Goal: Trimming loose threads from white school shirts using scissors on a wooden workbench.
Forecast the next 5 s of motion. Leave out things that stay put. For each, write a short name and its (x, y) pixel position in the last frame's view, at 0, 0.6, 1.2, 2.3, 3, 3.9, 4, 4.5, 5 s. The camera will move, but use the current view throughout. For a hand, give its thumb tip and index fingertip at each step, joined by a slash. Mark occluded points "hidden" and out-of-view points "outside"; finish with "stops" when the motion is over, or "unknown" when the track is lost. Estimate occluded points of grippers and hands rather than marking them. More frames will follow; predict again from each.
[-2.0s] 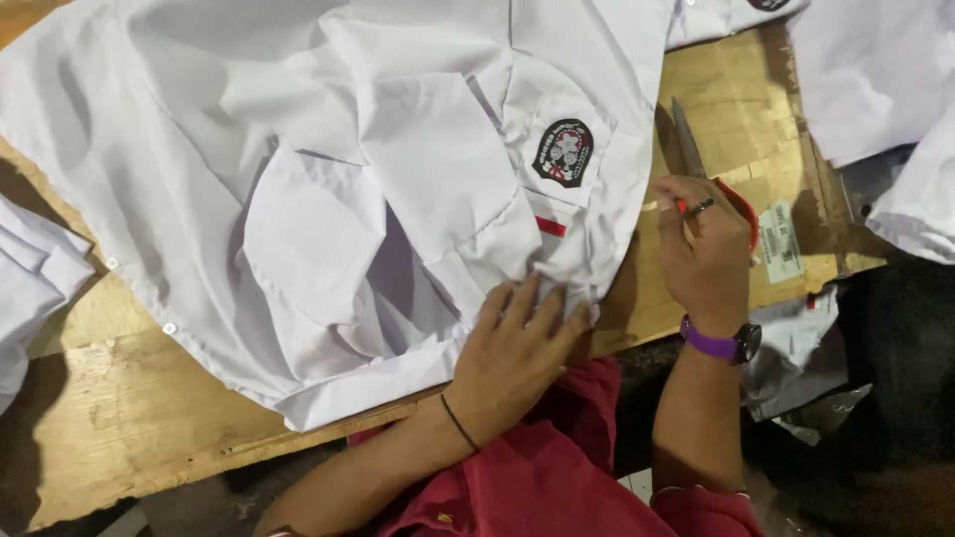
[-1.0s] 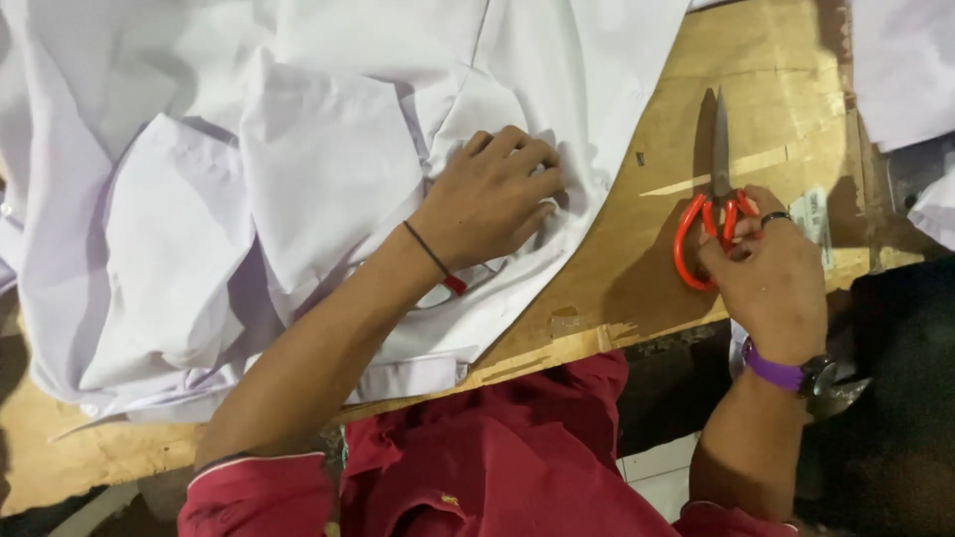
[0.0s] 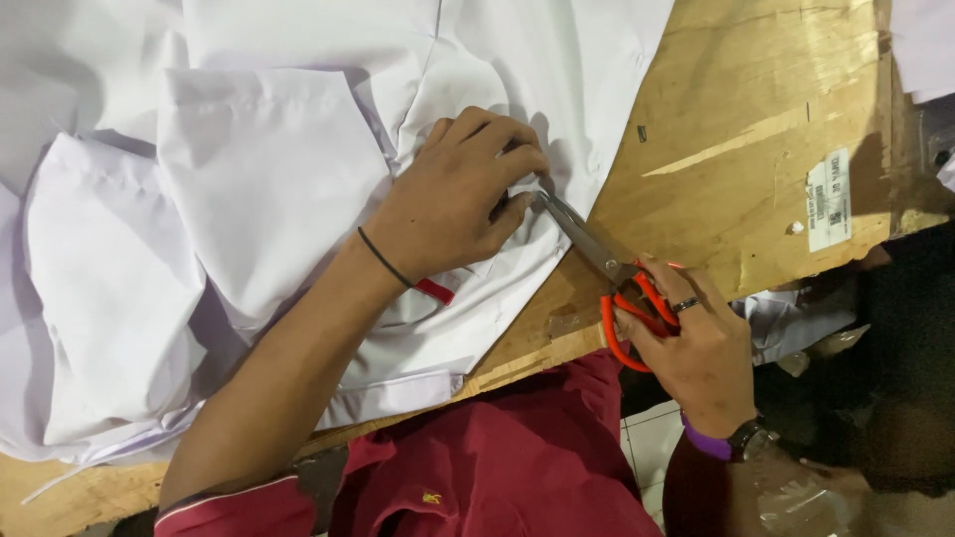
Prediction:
red-handled scissors: (615, 270) (610, 291) (617, 287) (603, 280) (621, 288) (595, 274) (595, 273) (591, 268) (691, 286)
left hand: (525, 199)/(540, 177) (520, 216)/(518, 213) (517, 225)/(521, 218) (516, 198)/(511, 214) (521, 214)/(517, 214) (516, 208)/(508, 216) (514, 207)/(509, 217) (514, 207)/(508, 214) (590, 345)/(605, 331)
right hand: (613, 313)/(643, 260) (620, 329)/(638, 279) (628, 328)/(643, 275) (614, 318)/(633, 266) (625, 324)/(651, 275) (604, 308)/(627, 259) (607, 307)/(625, 260) (602, 300)/(621, 253) (682, 318)/(713, 278)

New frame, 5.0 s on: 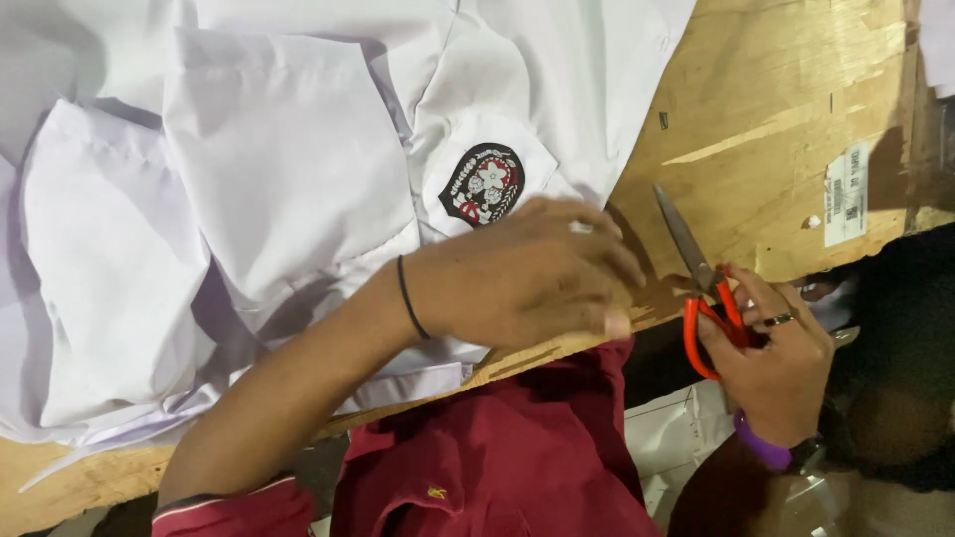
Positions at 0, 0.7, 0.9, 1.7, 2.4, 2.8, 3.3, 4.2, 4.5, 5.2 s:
red-handled scissors: (706, 277) (657, 307) (656, 303) (640, 291) (635, 285) (677, 296) (673, 306) (650, 300) (644, 295) (724, 290)
left hand: (619, 331)/(626, 320) (565, 233)/(570, 232) (572, 222)/(565, 223) (572, 223)/(573, 224) (565, 216)/(571, 223) (592, 203)/(581, 218) (575, 234)/(568, 236) (573, 226)/(573, 229) (565, 224)/(573, 228) (634, 358)/(611, 344)
right hand: (695, 310)/(728, 269) (664, 340)/(685, 294) (664, 339)/(685, 288) (649, 325)/(677, 277) (642, 320)/(669, 271) (678, 327)/(710, 286) (676, 337)/(701, 292) (659, 337)/(680, 284) (649, 330)/(675, 280) (718, 328)/(753, 283)

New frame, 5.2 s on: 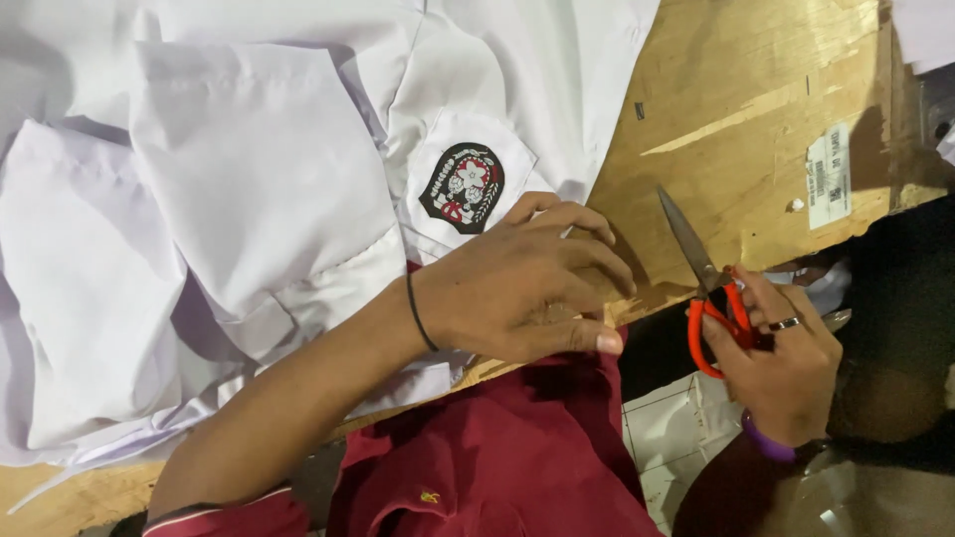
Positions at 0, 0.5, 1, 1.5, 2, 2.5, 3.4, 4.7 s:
red-handled scissors: (710, 279) (661, 312) (615, 346) (613, 347) (605, 348) (602, 345) (588, 339) (600, 352)
left hand: (613, 351)/(594, 338) (521, 246)/(539, 250) (471, 284)/(489, 297) (504, 281)/(497, 303) (488, 279)/(496, 294) (490, 286)/(499, 296) (491, 293)/(502, 302) (491, 291)/(490, 311)
right hand: (707, 317)/(739, 270) (665, 340)/(687, 296) (630, 378)/(644, 326) (630, 379)/(644, 338) (620, 382)/(632, 330) (617, 375)/(627, 327) (602, 370)/(612, 322) (617, 383)/(628, 335)

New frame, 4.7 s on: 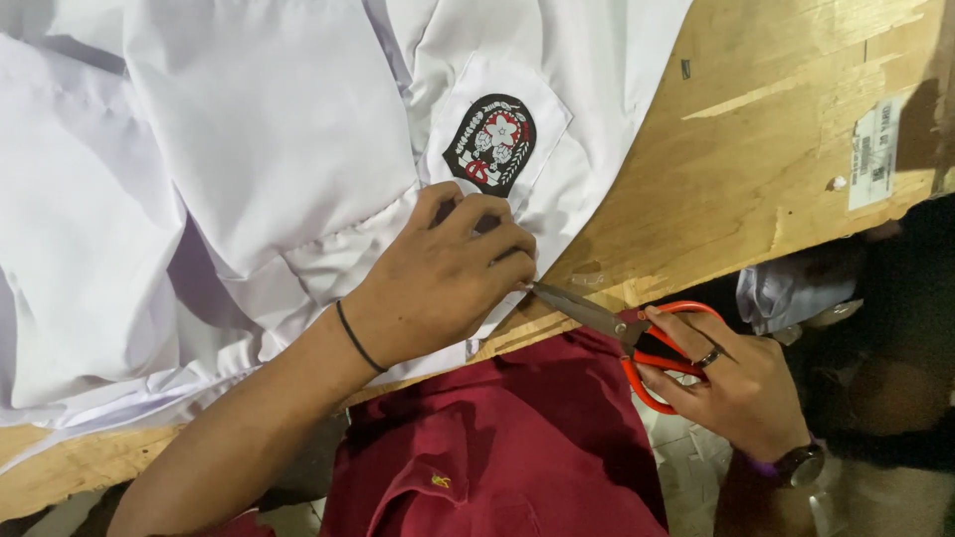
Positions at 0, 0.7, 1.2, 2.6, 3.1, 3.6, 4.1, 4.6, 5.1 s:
left hand: (517, 256)/(515, 278) (525, 262)/(517, 277) (515, 264)/(516, 275) (532, 280)/(522, 288) (508, 263)/(516, 272) (508, 267)/(519, 274) (514, 269)/(516, 276) stops
right hand: (637, 361)/(655, 311) (620, 358)/(639, 303) (622, 359)/(636, 310) (645, 365)/(666, 310) (635, 364)/(651, 310) (632, 357)/(646, 305) (622, 356)/(636, 300) (618, 354)/(635, 305) (637, 363)/(661, 313)

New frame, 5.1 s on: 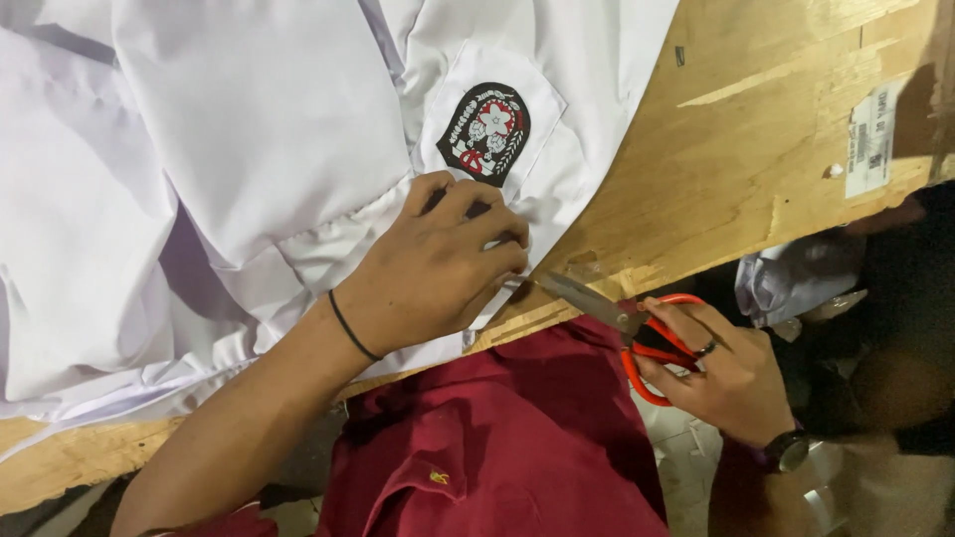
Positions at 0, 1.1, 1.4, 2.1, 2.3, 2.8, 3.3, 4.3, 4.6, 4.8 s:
red-handled scissors: (625, 319) (609, 314) (605, 316) (598, 310) (598, 311) (626, 321) (717, 306) (689, 308) (677, 296) (670, 294)
left hand: (509, 262)/(512, 270) (513, 262)/(514, 265) (513, 256)/(513, 267) (514, 257)/(508, 267) (514, 258)/(509, 263) (506, 246)/(511, 253) (574, 493)/(617, 422) (559, 211)/(583, 175) (573, 208)/(581, 214) (549, 171)/(561, 193)
right hand: (632, 354)/(655, 303) (618, 352)/(641, 300) (617, 356)/(635, 296) (609, 349)/(630, 295) (610, 348)/(628, 295) (635, 358)/(654, 302) (710, 339)/(748, 299) (686, 342)/(716, 298) (672, 331)/(703, 284) (669, 329)/(695, 281)

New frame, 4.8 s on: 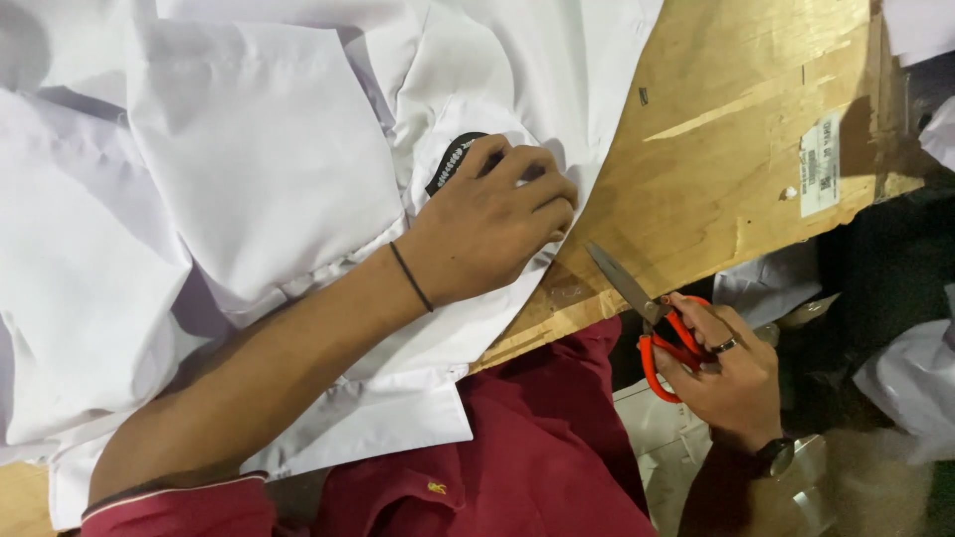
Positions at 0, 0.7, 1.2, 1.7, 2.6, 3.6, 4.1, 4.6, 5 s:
red-handled scissors: (654, 312) (648, 302) (675, 271) (678, 257) (665, 233) (657, 225) (654, 220) (652, 219) (717, 244)
white school shirt with badge: (231, 109) (227, 108) (234, 110) (221, 128) (242, 106) stops
left hand: (537, 206)/(548, 226) (593, 267)/(560, 186) (584, 159)/(592, 134) (589, 147)/(596, 135) (601, 135)/(589, 132) (609, 141)/(594, 128) (610, 143)/(594, 128) (601, 135)/(596, 128) (621, 128)/(621, 125)
right hand: (655, 345)/(676, 300) (649, 336)/(672, 290) (672, 311)/(703, 264) (675, 300)/(708, 247) (665, 270)/(700, 227) (659, 267)/(692, 217) (655, 259)/(694, 205) (652, 258)/(687, 205) (711, 283)/(744, 240)

